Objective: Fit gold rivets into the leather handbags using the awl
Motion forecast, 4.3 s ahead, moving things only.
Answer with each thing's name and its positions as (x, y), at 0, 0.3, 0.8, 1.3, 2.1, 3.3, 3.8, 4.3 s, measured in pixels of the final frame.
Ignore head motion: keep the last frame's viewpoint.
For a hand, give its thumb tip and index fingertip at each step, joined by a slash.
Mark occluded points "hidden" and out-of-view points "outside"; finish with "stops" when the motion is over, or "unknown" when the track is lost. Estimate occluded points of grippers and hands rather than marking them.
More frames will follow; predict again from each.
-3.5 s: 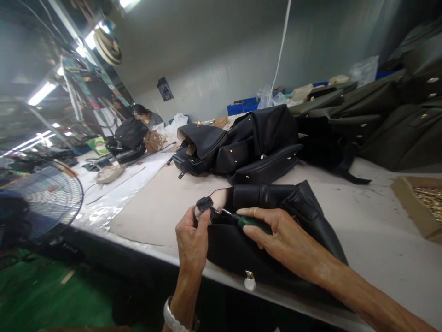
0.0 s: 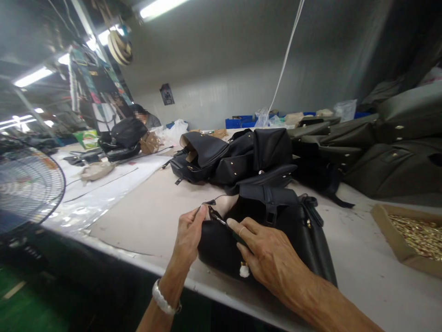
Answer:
green-handled awl: (233, 234) (228, 229) (228, 242) (217, 227) (214, 229) hidden hidden (405, 276)
black leather handbag: (269, 235) (271, 235) (276, 244) (275, 245) (272, 241) hidden hidden (237, 262)
right hand: (243, 242)/(227, 223) (246, 244)/(227, 223) (228, 244)/(223, 220) (236, 251)/(221, 228) (233, 254)/(218, 231) unknown

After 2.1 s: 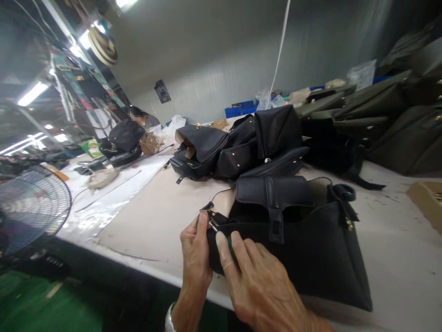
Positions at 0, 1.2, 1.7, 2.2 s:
green-handled awl: (218, 231) hidden hidden outside
black leather handbag: (287, 242) hidden hidden (247, 269)

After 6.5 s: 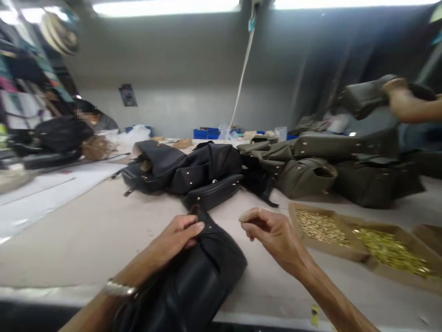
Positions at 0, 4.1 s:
black leather handbag: (193, 277) (187, 290)
left hand: (208, 225)/(198, 238) (187, 222)/(183, 231)
right hand: (245, 222)/(241, 223) (191, 223)/(197, 222)

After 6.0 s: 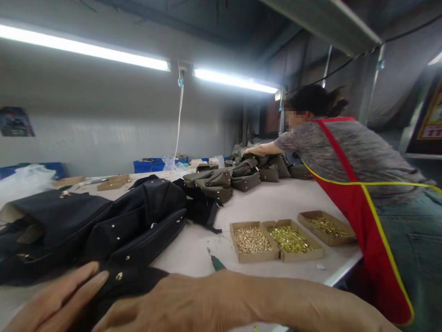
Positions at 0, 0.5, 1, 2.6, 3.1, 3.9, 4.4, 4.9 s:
black leather handbag: (128, 290) (179, 252) (237, 193) stops
black leather handbag: (142, 247) (142, 247) (142, 247) (148, 236) (117, 228) outside (91, 327) outside
black pouch with gold zipper: (200, 207) (200, 207) (200, 207) (200, 207) (205, 161) (178, 251) (178, 239) (194, 220)
right hand: outside (201, 243)/(197, 227) (246, 186)/(246, 180) (210, 206)/(200, 205) (208, 160)/(207, 162) (173, 243)/(178, 223) (184, 261)/(184, 239) (195, 223)/(195, 220)

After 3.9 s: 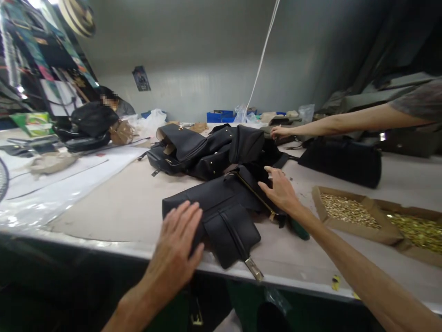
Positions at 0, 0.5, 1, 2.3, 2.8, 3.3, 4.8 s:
black leather handbag: (211, 212) (222, 205) (215, 214) (216, 216) (213, 205) (210, 192) (246, 193)
black pouch with gold zipper: (259, 192) (258, 183) (283, 170) (249, 144) (229, 185) (218, 190) (223, 195)
left hand: (195, 232)/(199, 207) (217, 223)/(230, 213) (191, 155)/(180, 168) (205, 166)/(198, 175) unknown
right hand: (259, 183)/(264, 169) (266, 201)/(266, 184) (292, 172)/(287, 170) (264, 141)/(261, 135) (239, 182)/(234, 163) (238, 184)/(228, 182) (249, 196)/(239, 198)

